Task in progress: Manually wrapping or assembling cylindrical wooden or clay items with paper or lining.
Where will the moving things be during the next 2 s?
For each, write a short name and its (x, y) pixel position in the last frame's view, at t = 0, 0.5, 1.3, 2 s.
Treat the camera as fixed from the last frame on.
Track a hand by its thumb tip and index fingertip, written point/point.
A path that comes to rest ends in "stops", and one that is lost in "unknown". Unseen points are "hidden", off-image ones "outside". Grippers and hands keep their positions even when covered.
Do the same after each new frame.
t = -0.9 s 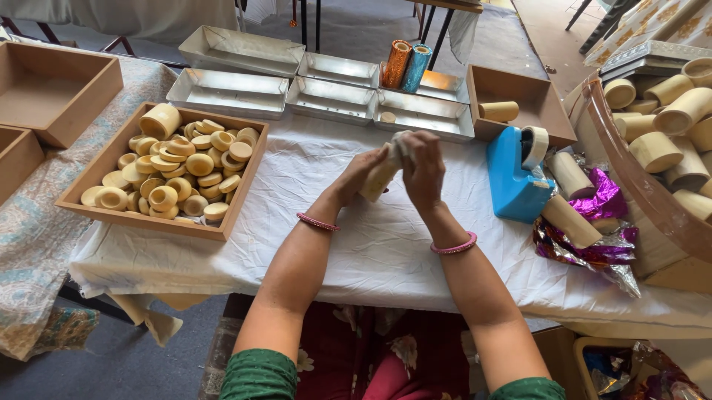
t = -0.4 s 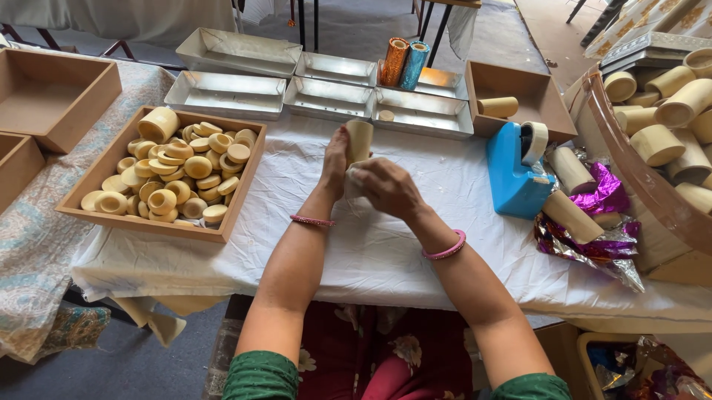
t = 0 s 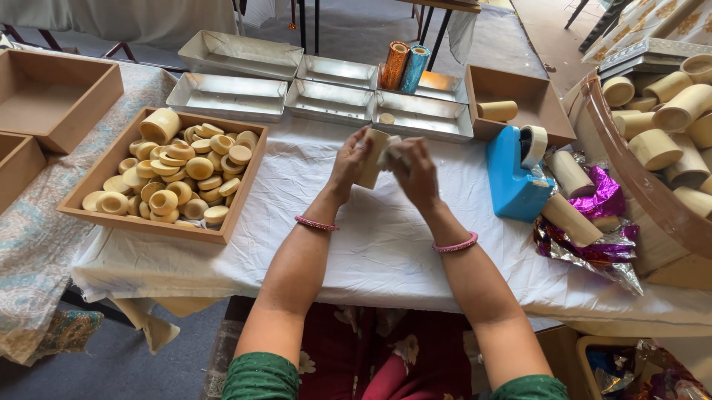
pale wooden cylinder: (372, 159) (377, 164) (379, 138) (381, 156)
small whitish wiping cloth: (392, 154) (399, 150) (373, 163) (402, 152)
left hand: (368, 138)/(370, 128) (383, 148)/(386, 142) (368, 137)/(380, 136) (376, 148)/(374, 144)
right hand: (394, 151)/(401, 143) (391, 157)/(397, 145) (375, 169)/(374, 158) (402, 160)/(397, 147)

